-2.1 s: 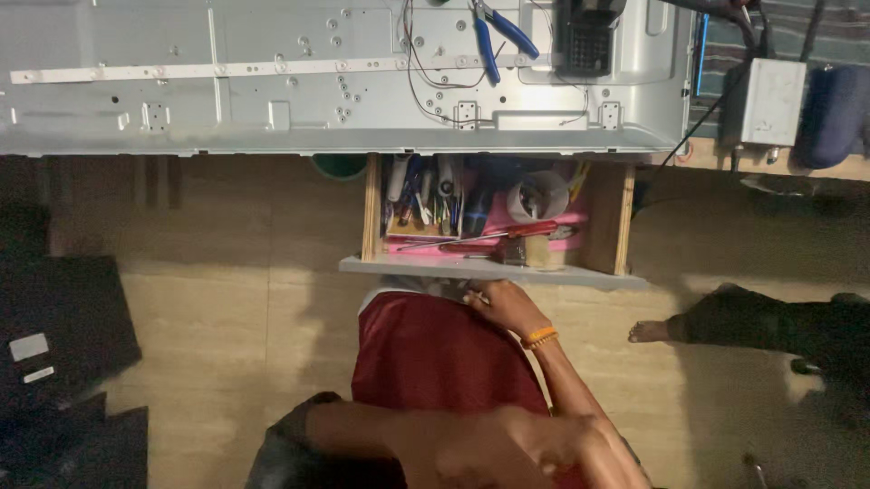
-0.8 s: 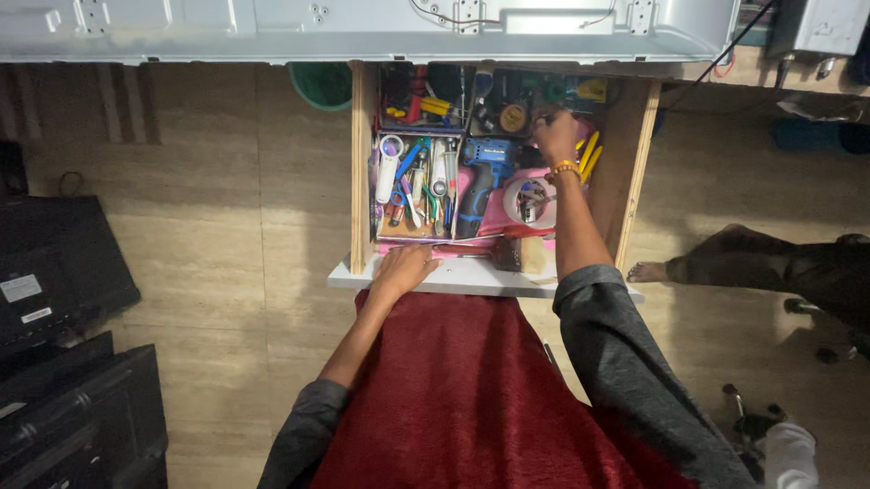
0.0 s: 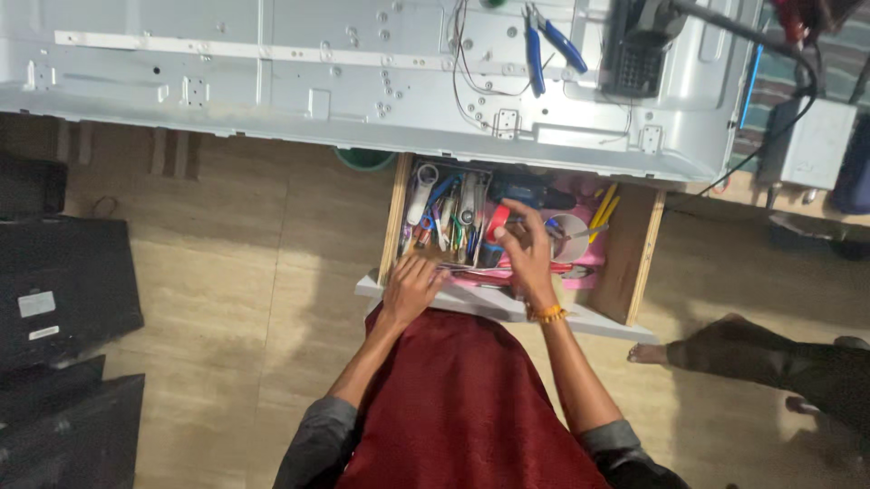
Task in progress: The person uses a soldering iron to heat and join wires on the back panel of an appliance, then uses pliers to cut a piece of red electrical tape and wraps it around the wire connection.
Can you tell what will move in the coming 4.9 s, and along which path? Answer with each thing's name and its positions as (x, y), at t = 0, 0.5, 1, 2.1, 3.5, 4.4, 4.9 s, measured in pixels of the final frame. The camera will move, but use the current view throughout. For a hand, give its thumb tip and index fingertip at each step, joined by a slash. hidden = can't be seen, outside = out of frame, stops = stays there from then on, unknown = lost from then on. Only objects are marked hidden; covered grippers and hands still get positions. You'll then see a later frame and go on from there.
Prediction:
wooden tool drawer: (517, 242) (492, 221) hidden hidden hidden hidden hidden
red electrical tape roll: (502, 223) (420, 153) (390, 90) (425, 69) (411, 58) stops
left hand: (443, 268)/(438, 258) (410, 155)/(413, 122) (389, 99)/(396, 74) (405, 67)/(415, 77) (404, 68)/(399, 58) (415, 80)/(399, 50) (414, 79)/(400, 61)
right hand: (496, 228)/(503, 200) (410, 182)/(431, 120) (408, 112)/(416, 76) (419, 83)/(419, 58) (404, 94)/(417, 79) (410, 99)/(418, 75) (414, 102)/(422, 76)

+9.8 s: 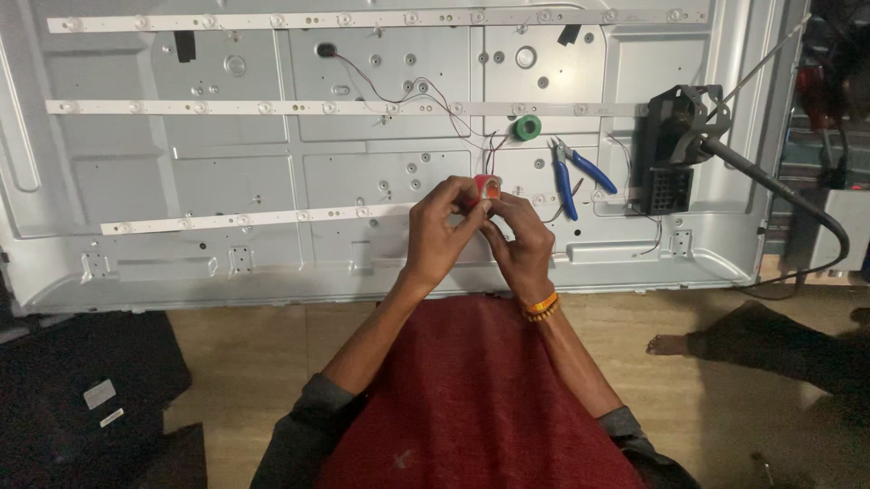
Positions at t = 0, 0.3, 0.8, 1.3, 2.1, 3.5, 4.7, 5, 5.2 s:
red electrical tape roll: (487, 189) (488, 188) (500, 201) (497, 187) (496, 203) (541, 194) (533, 134) (555, 139) (555, 152)
thin red and black wires: (483, 141) (483, 141) (483, 141) (483, 141) (483, 141) (483, 141) (483, 149) (497, 151) (511, 158)
left hand: (489, 204)/(475, 200) (488, 209)/(471, 189) (479, 215)/(474, 183) (473, 193)/(470, 183) (474, 202)/(471, 207) (447, 163)/(445, 168) (481, 153)/(484, 148) (469, 156)/(478, 149) (504, 164)/(508, 137)
right hand: (480, 219)/(489, 198) (482, 219)/(491, 196) (507, 211)/(518, 186) (485, 212)/(506, 194) (497, 222)/(501, 197) (546, 208)/(542, 207) (490, 162)/(521, 141) (518, 165)/(544, 143) (522, 179)/(545, 157)

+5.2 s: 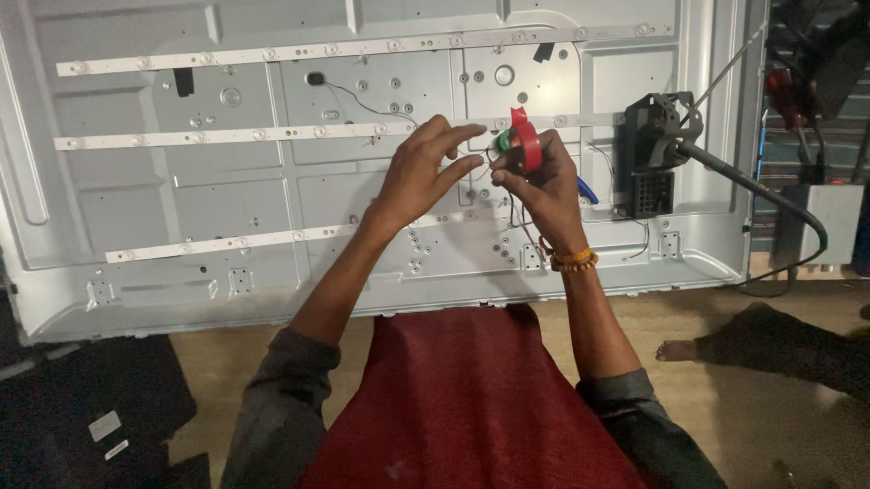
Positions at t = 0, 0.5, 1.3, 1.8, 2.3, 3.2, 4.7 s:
red electrical tape roll: (526, 145) (531, 151) (543, 150) (513, 154) (517, 169) (508, 168) (503, 173)
left hand: (479, 159)/(482, 134) (485, 147)/(473, 150) (477, 144)/(469, 145) (481, 162)/(475, 163) (486, 157)/(479, 157) (477, 162)/(472, 162) (479, 155)/(473, 152)
right hand: (497, 173)/(517, 151) (491, 178)/(509, 143) (508, 164)/(508, 151) (485, 169)/(484, 175) (492, 172)/(490, 179) (483, 181)/(481, 181) (472, 184)/(475, 188)

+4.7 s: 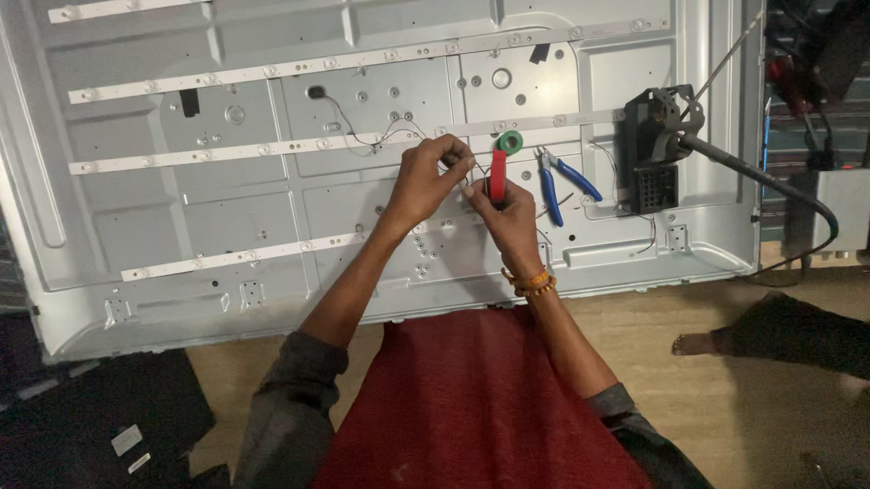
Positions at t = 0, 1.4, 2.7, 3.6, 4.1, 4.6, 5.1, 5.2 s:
red electrical tape roll: (498, 178) (494, 151) (518, 154) (483, 193) (453, 178) stops
thin red and black wires: (473, 167) (464, 168) (476, 173) (459, 155) (460, 159) (456, 160) stops
left hand: (472, 162)/(467, 159) (460, 176)/(456, 169) (466, 176)/(465, 180) (439, 156)/(444, 162) (438, 175)/(444, 144) (439, 180)/(438, 164) (438, 169)/(440, 157) (437, 167)/(439, 153)
right hand: (467, 190)/(470, 194) (465, 176)/(468, 159) (486, 179)/(489, 173) (478, 219)/(461, 211) (460, 195)/(457, 191) stops

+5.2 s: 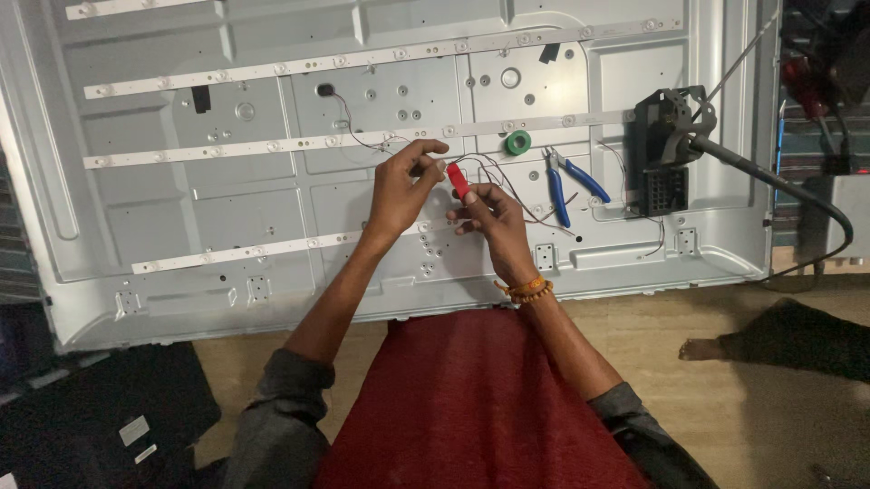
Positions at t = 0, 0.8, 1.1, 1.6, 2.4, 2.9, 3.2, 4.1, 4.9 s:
red electrical tape roll: (458, 182) (456, 184) (455, 185) (454, 178) (458, 185) (474, 174) (473, 170) (465, 187) hidden
thin red and black wires: (459, 159) (459, 160) (459, 161) (463, 159) (459, 165) (465, 168) (470, 171) (474, 166) (476, 164)
left hand: (444, 165)/(446, 151) (441, 167)/(440, 167) (444, 167)/(441, 175) (447, 159)/(444, 159) (453, 173)/(457, 166) (458, 177)/(464, 163) (466, 177)/(466, 168) (461, 170)/(461, 171) (471, 174)/(465, 165)
right hand: (468, 195)/(460, 194) (465, 197)/(458, 192) (463, 200)/(457, 194) (465, 211)/(462, 195) (468, 181)/(469, 174) (471, 181)/(474, 174) (476, 178)/(477, 170) (488, 169)/(479, 160) (478, 172)/(486, 166)

